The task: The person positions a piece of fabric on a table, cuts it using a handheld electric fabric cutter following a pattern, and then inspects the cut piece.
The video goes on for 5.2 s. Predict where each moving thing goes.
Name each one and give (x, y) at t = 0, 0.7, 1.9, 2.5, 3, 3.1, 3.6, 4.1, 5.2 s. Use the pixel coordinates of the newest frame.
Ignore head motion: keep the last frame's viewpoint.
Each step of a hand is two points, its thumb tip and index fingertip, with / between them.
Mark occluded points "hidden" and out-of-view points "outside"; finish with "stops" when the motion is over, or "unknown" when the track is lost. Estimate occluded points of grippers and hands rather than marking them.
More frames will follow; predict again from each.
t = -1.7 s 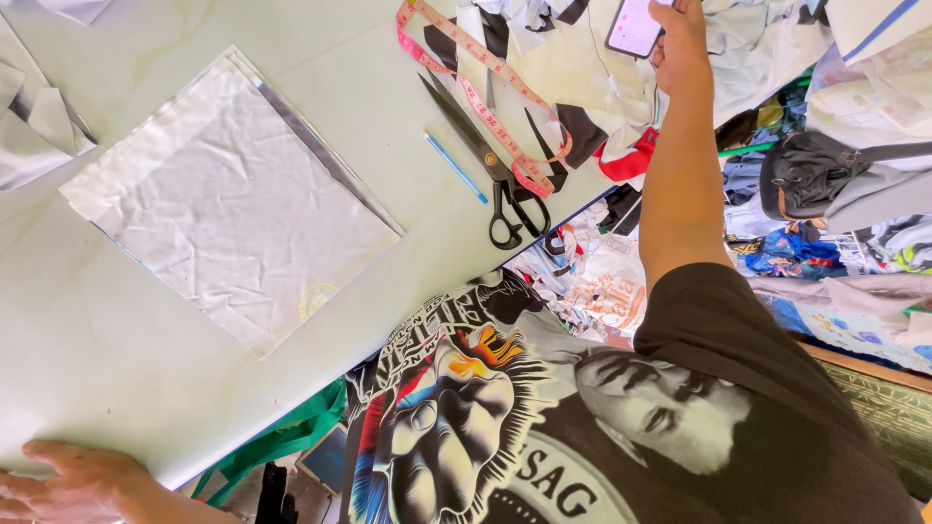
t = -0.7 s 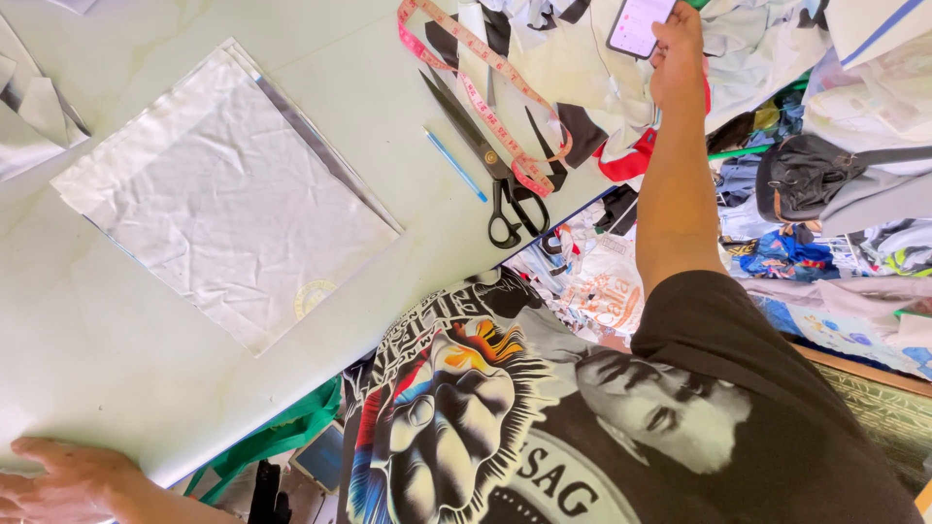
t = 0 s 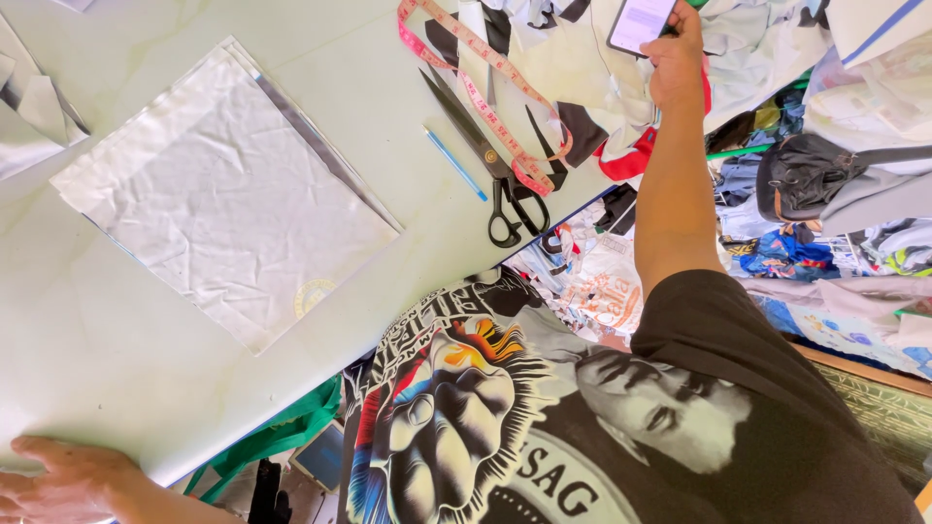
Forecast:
right hand: (645, 48)/(663, 5) (651, 30)/(663, 4) (639, 16)/(664, 5) (662, 15)/(667, 1) (661, 31)/(668, 22) (661, 28)/(664, 10) (640, 40)/(665, 7) (663, 38)/(664, 15) (654, 23)/(664, 15)

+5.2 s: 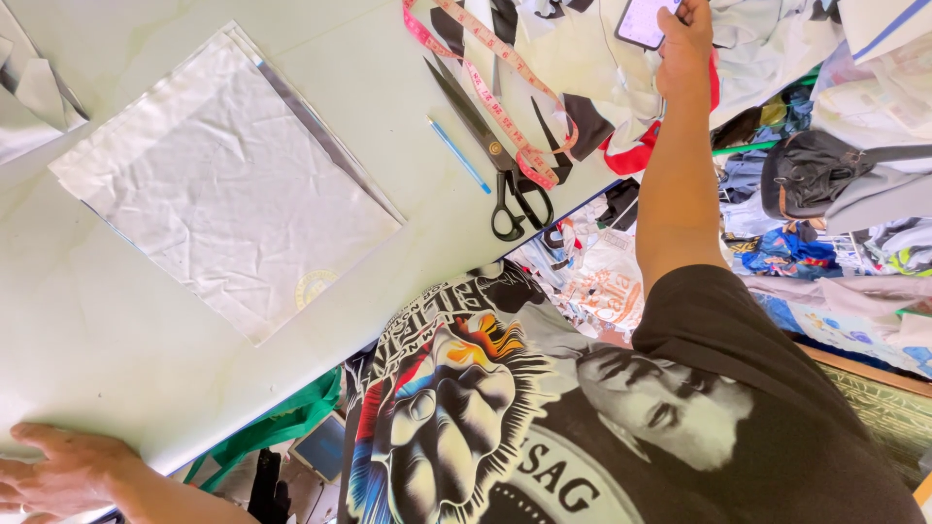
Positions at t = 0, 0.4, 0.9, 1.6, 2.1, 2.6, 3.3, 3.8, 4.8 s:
right hand: (662, 15)/(672, 6) (664, 14)/outside (642, 31)/(672, 3) (667, 17)/outside (648, 28)/(674, 12) (637, 13)/outside (669, 22)/outside (654, 12)/(677, 5) (652, 29)/(678, 11)

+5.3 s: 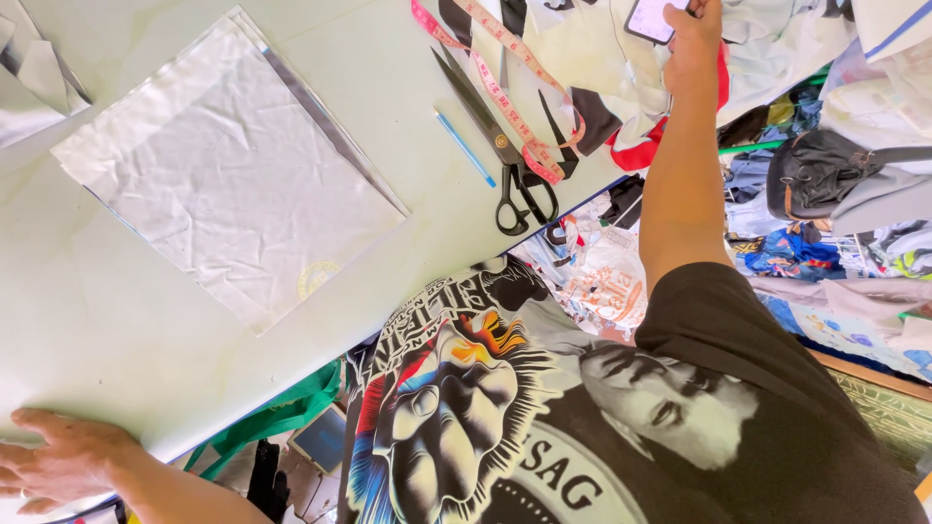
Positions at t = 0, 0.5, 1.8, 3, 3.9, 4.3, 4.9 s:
right hand: (668, 13)/(686, 1) (645, 4)/outside outside/(696, 4) (679, 12)/(689, 1) (689, 4)/outside (678, 14)/outside (650, 8)/outside

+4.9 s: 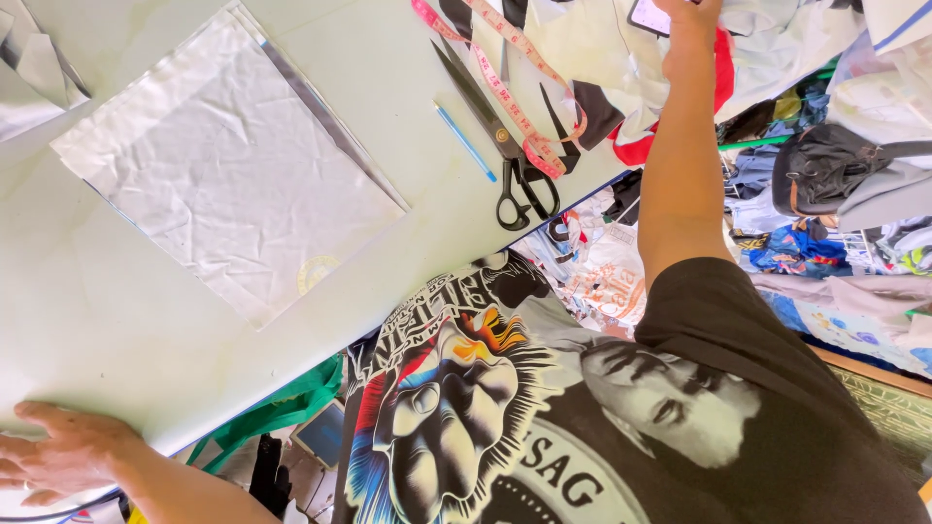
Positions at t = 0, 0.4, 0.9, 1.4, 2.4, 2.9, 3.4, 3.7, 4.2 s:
left hand: (16, 414)/outside (18, 414)/outside (19, 411)/outside (14, 411)/(5, 426) (14, 409)/(1, 423) (13, 408)/outside (16, 408)/outside (16, 409)/outside (17, 409)/outside
right hand: (654, 1)/outside (651, 8)/outside (664, 19)/outside (658, 20)/outside (687, 6)/outside (675, 8)/outside (673, 1)/outside outside outside

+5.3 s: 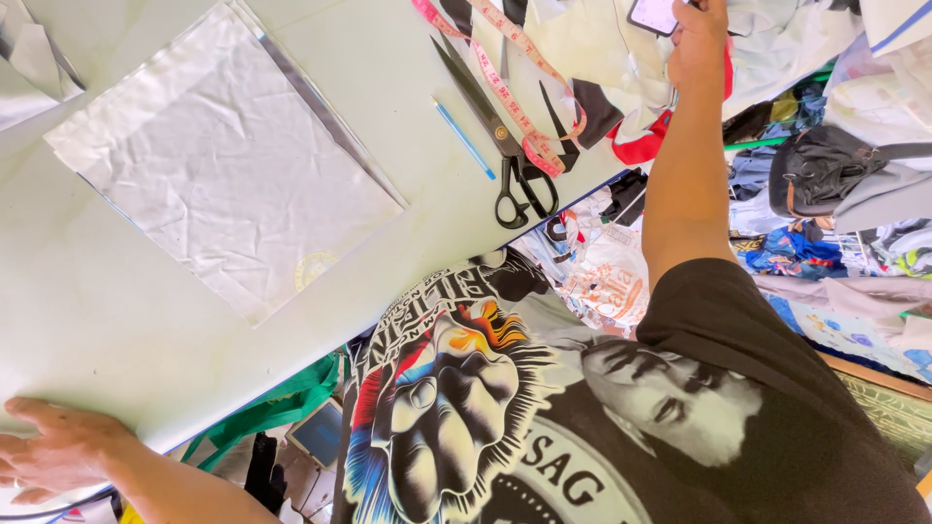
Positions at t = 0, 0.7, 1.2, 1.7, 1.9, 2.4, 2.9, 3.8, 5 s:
left hand: (7, 412)/(2, 425) (6, 412)/outside (6, 412)/outside (8, 412)/outside (9, 413)/outside (9, 414)/outside stops
right hand: (672, 10)/outside (663, 14)/outside outside (668, 13)/outside (670, 9)/outside (646, 1)/outside (659, 17)/outside outside (673, 1)/outside

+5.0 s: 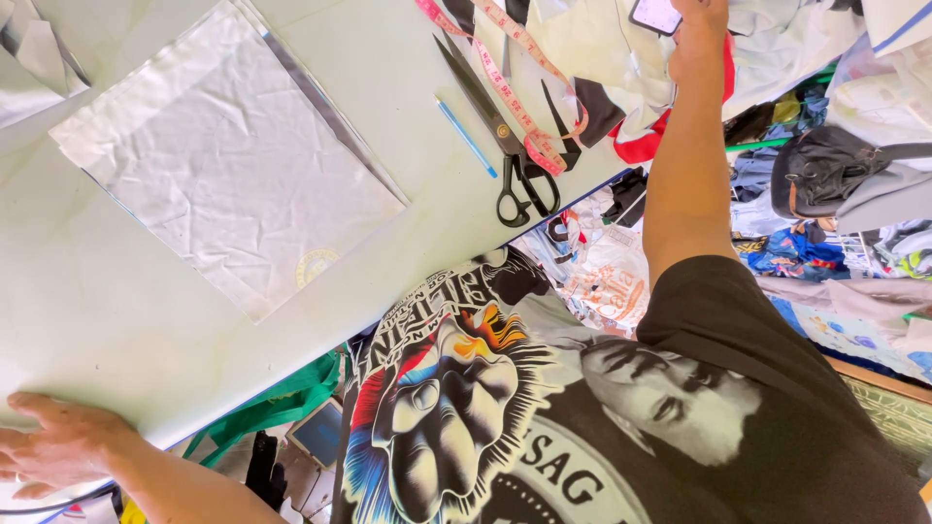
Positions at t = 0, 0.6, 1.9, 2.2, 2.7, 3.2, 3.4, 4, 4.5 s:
right hand: (673, 1)/outside outside (670, 2)/outside outside/(700, 3) outside (662, 30)/(693, 6) stops

